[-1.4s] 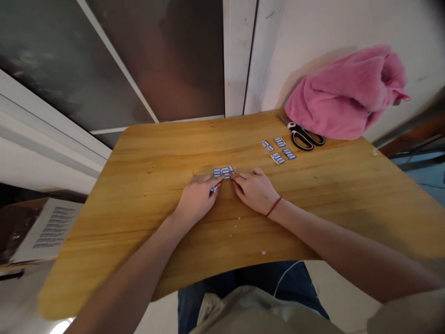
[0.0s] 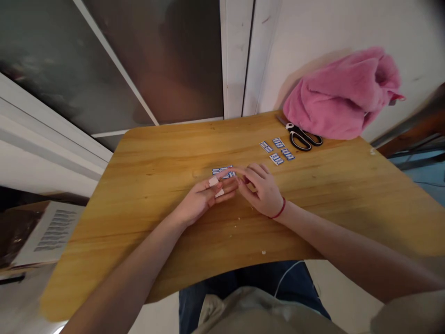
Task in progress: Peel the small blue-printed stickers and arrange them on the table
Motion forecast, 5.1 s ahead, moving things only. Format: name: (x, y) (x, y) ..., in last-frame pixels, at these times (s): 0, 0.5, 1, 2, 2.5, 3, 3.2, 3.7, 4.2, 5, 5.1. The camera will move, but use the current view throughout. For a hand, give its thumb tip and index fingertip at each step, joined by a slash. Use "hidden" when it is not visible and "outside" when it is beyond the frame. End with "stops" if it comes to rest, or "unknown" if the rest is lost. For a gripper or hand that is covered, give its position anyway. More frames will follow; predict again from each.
left hand: (225, 183)/(234, 171) (235, 191)/(237, 176) (224, 184)/(228, 181) (206, 172)/(202, 179) (207, 174)/(202, 177) (197, 166)/(206, 164) (216, 174)/(224, 168) (211, 173)/(218, 166) (216, 175)/(217, 181) (196, 167)/(199, 165) (197, 168)/(199, 165)
right hand: (237, 181)/(227, 171) (226, 186)/(228, 189) (239, 172)/(236, 173) (231, 186)/(230, 186) (235, 181)/(232, 182) (238, 177)/(234, 177) (237, 177)/(232, 172) (241, 165)/(239, 166) (241, 170)/(238, 169) (253, 167)/(248, 169) (253, 168)/(247, 170)

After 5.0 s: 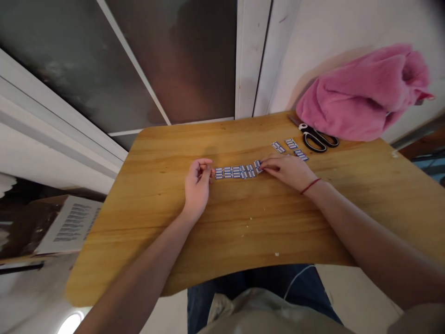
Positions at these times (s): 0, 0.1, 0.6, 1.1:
left hand: (210, 166)/(212, 164) (210, 166)/(212, 164) (225, 180)/(219, 164) (238, 173)/(234, 161)
right hand: (265, 168)/(260, 169) (265, 168)/(259, 170) (254, 178)/(254, 162) (246, 178)/(243, 162)

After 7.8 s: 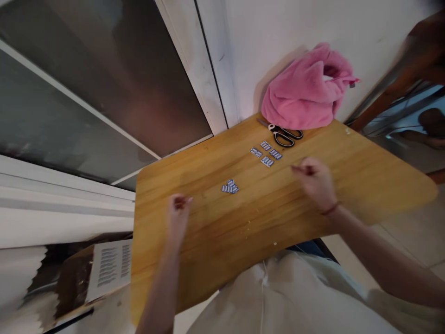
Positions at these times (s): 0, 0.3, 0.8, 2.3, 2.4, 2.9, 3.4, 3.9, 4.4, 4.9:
left hand: (193, 195)/(188, 190) (231, 190)/(225, 183) (226, 190)/(226, 188) (229, 190)/(227, 189) (228, 188)/(226, 187) (219, 195)/(217, 194) (219, 193)/(217, 193) (219, 193)/(217, 193) (218, 193)/(218, 194) (222, 199)/(223, 196)
right hand: (278, 170)/(279, 174) (242, 185)/(239, 181) (236, 188)/(236, 183) (233, 189)/(232, 187) (234, 188)/(232, 186) (233, 189)/(235, 184) (234, 189)/(234, 183) (232, 190)/(231, 187) (231, 195)/(231, 195) (227, 195)/(226, 188)

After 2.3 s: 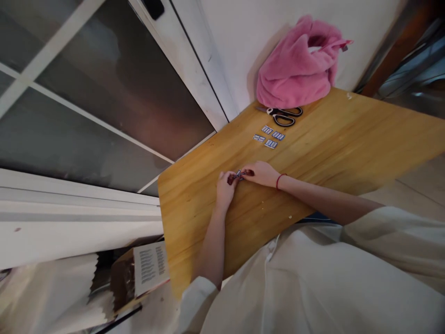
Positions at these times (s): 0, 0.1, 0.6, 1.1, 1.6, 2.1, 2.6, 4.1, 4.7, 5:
bunch of small blue-printed stickers: (238, 175) (240, 174) (240, 177) (243, 174) (243, 174) (240, 179) (241, 182) (249, 180) (245, 182) (243, 183)
left hand: (239, 178)/(237, 177) (238, 177)/(236, 176) (230, 184)/(228, 184) (231, 182)/(229, 182) (230, 182)/(229, 182) (229, 182)/(229, 183) (234, 187)/(235, 183) (242, 186)/(243, 182) stops
right hand: (243, 176)/(242, 175) (243, 175)/(242, 173) (242, 177)/(244, 171) (244, 176)/(243, 171) (242, 177)/(241, 176) (241, 181)/(242, 182) (238, 182)/(236, 176) (247, 185)/(240, 179) (242, 182)/(242, 183) (240, 183)/(242, 183)

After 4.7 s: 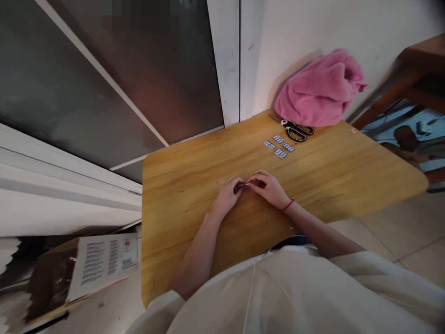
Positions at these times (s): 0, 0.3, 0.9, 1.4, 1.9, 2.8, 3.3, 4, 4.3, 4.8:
right hand: (248, 184)/(247, 184) (246, 184)/(246, 184) (249, 182)/(248, 182) (249, 182)/(248, 180) (256, 173)/(254, 173) (249, 181)/(245, 182) (249, 181)/(248, 180) (247, 182)/(248, 183) (249, 180)/(250, 181) (255, 175)/(255, 175)

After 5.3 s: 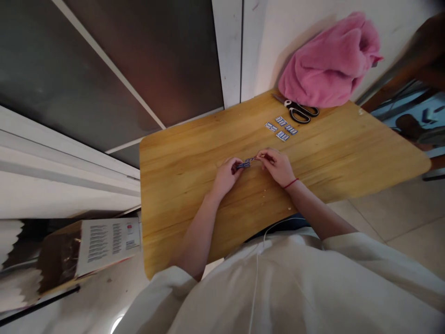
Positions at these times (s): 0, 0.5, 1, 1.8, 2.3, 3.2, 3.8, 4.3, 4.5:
right hand: (257, 158)/(257, 160) (258, 160)/(257, 162) (256, 161)/(254, 163) (257, 162)/(253, 163) (257, 161)/(255, 162) (258, 162)/(253, 163) (254, 163)/(253, 165) (254, 161)/(250, 160) (249, 164)/(245, 164)

